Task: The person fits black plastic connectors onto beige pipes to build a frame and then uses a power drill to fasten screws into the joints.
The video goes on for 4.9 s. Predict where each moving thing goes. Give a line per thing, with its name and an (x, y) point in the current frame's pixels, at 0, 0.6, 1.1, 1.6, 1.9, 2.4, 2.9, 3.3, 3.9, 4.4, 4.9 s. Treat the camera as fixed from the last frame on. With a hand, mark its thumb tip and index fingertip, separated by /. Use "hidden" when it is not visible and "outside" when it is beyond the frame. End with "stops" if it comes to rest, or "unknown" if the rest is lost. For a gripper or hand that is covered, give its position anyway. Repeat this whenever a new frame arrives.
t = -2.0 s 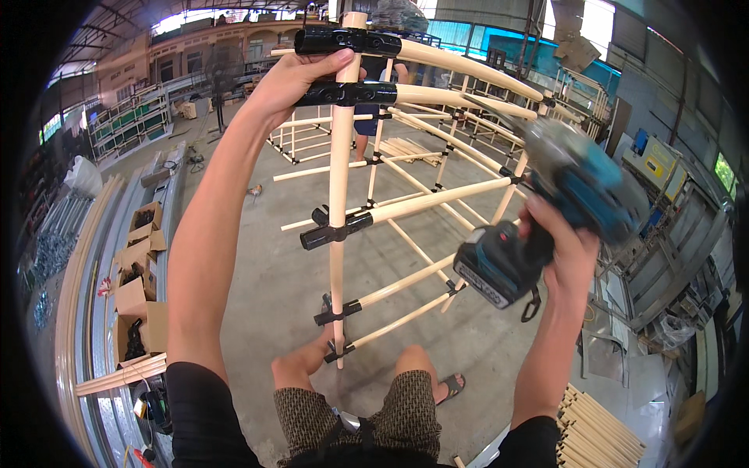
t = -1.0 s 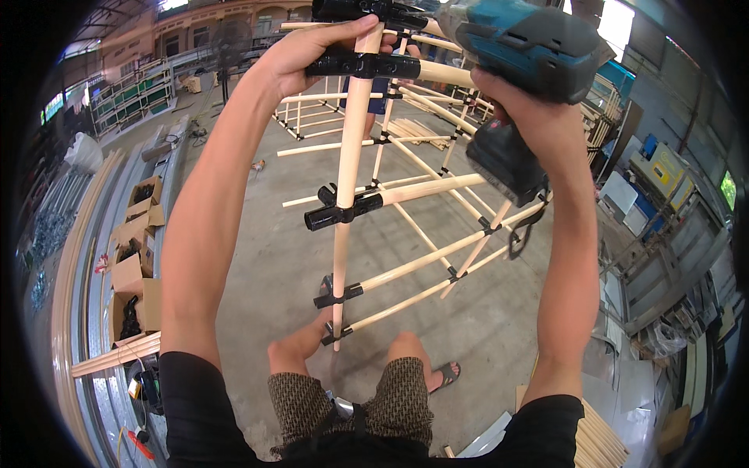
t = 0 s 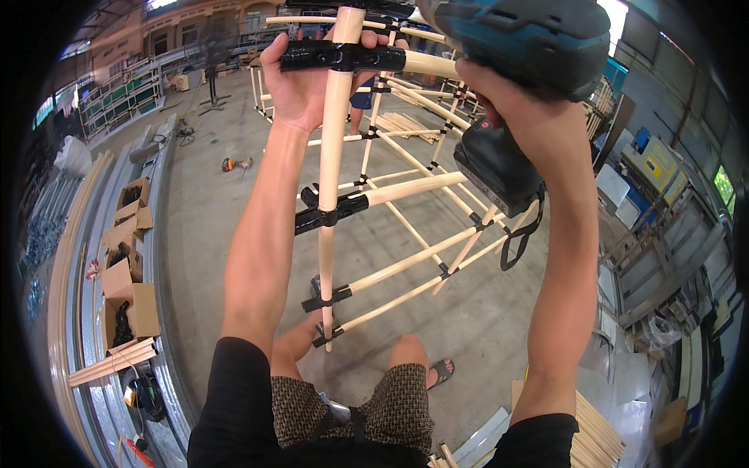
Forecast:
teal and black cordless drill: (515, 70) (517, 77) (517, 70) (517, 69) (516, 63) (500, 63) (500, 62) (471, 41) (556, 88) (497, 119) (482, 120)
left hand: (266, 34)/(357, 10) (272, 31)/(359, 12) (273, 29)/(360, 10) (279, 29)/(363, 10) (354, 67)/(365, 65) (370, 66)/(360, 79) (366, 62)/(352, 75) (364, 62)/(348, 78) (380, 62)/(361, 78) (382, 64)/(368, 76) (384, 67)/(369, 67)
right hand: (464, 67)/(482, 94) (466, 61)/(478, 84) (468, 63)/(484, 89) (470, 67)/(482, 83) (468, 68)/(480, 73) (453, 78)/(466, 72) (458, 75)/(467, 52) (453, 63)/(458, 55) (507, 85)/(515, 71) (451, 122)/(459, 117) (441, 145)/(454, 113)

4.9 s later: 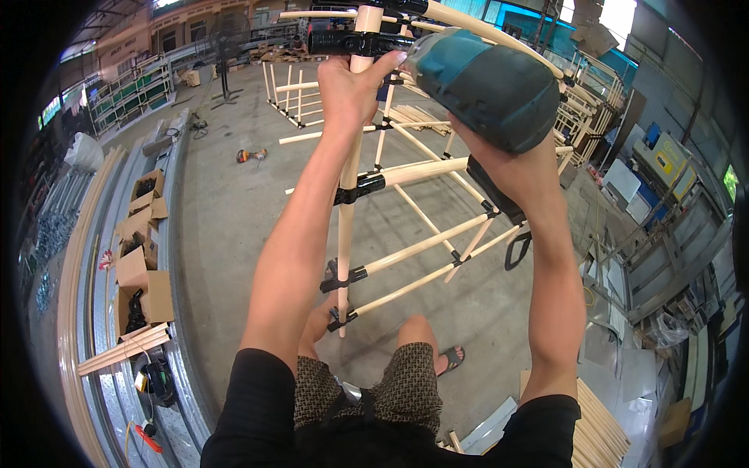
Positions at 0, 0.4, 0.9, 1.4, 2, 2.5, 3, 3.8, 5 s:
teal and black cordless drill: (489, 103) (497, 105) (491, 108) (493, 109) (492, 112) (500, 116) (505, 119) (510, 115) (472, 284)
right hand: (454, 124)/(465, 97) (454, 109)/(464, 103) (449, 111)/(458, 106) (446, 109)/(453, 102) (448, 108)/(459, 115) (457, 114)/(467, 117) (469, 116)/(480, 116) (476, 110)/(487, 110) (458, 268)/(462, 266)

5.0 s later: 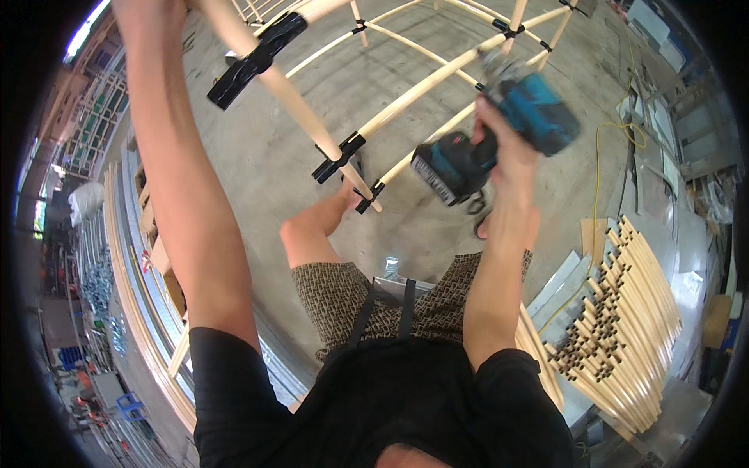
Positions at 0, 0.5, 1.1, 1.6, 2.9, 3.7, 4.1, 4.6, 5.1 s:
teal and black cordless drill: (506, 126) (411, 233) (385, 246) (388, 250) (384, 253) (378, 246) (374, 248) (375, 247) (380, 249)
right hand: (478, 104)/(483, 101) (414, 211)/(411, 215) (388, 227)/(383, 233) (389, 232)/(384, 237) (385, 238)/(381, 241) (380, 232)/(378, 236) (375, 231)/(370, 235) (377, 230)/(372, 234) (380, 233)/(378, 237)

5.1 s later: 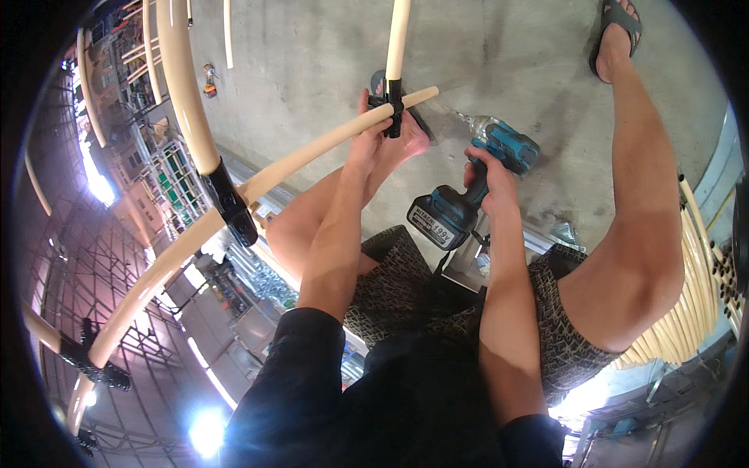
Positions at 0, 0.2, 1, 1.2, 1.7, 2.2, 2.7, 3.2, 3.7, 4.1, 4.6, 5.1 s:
teal and black cordless drill: (480, 173) (485, 173) (477, 174) (474, 179) (491, 181) (471, 192) (469, 180) stops
left hand: (391, 123)/(366, 92) (388, 119)/(366, 97) (235, 191)/(269, 166) (232, 193)/(272, 165) (245, 177)/(288, 160) (380, 101)/(389, 101) (389, 88)/(413, 93) (391, 93)/(418, 102) (392, 92)/(418, 101) (395, 90)/(418, 100) (402, 90)/(421, 104) (407, 92)/(428, 105)
right hand: (470, 149)/(471, 152) (476, 147)/(476, 151) (462, 152)/(468, 157) (459, 158)/(465, 162) (481, 165)/(489, 169) (468, 169)/(468, 169) (465, 158)/(462, 159) stops

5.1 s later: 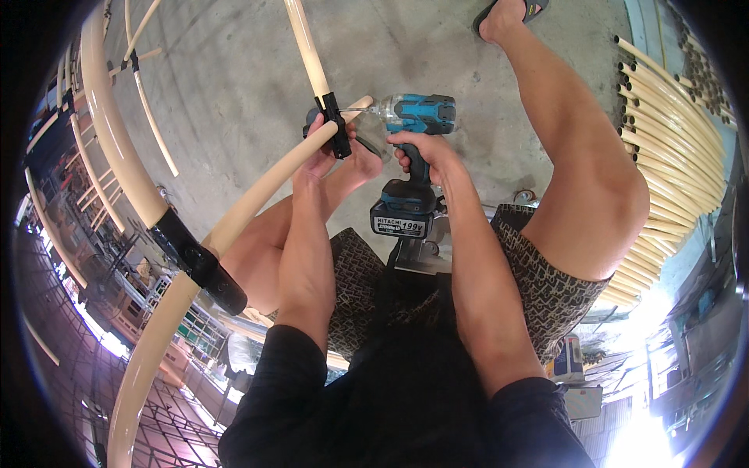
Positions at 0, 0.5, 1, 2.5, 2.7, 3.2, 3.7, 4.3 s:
teal and black cordless drill: (413, 156) (420, 147) stops
left hand: (318, 114)/(342, 117) (316, 118)/(340, 118) (318, 118)/(342, 119) (324, 119)/(349, 122) (321, 118)/(346, 119) (323, 118)/(344, 119) (319, 115)/(346, 119) (324, 133)/(342, 121)
right hand: (389, 138)/(395, 141) (391, 131)/(399, 134) (393, 132)/(402, 133) stops

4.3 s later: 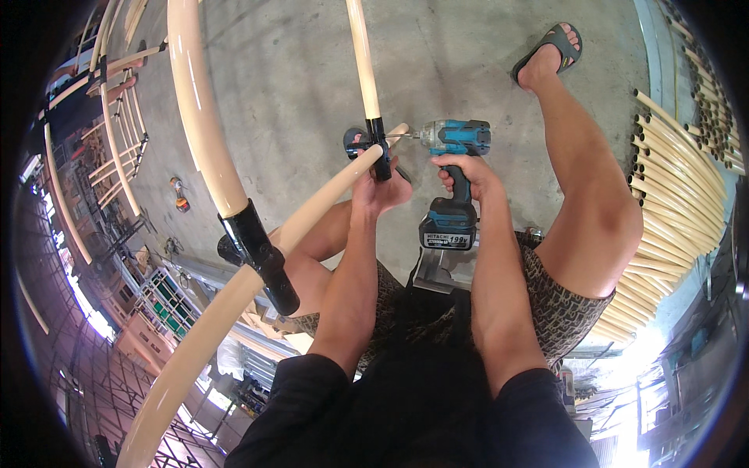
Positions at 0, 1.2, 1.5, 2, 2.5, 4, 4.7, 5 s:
teal and black cordless drill: (455, 173) (461, 158) (471, 149) (447, 158) (435, 195) (424, 217) (426, 207) (423, 200)
left hand: (361, 151)/(378, 142) (364, 146)/(381, 147) (281, 175)/(305, 155) (231, 200)/(274, 171) (233, 196)/(265, 178) (262, 253)/(263, 200) (259, 253)/(264, 212) (259, 255)/(260, 214)
right hand: (435, 160)/(441, 161) (437, 157)/(445, 153) (451, 143)/(461, 140) (416, 152)/(429, 141) (385, 214)/(400, 179) (378, 238)/(380, 208) (374, 229)/(384, 211) (374, 219)/(382, 205)

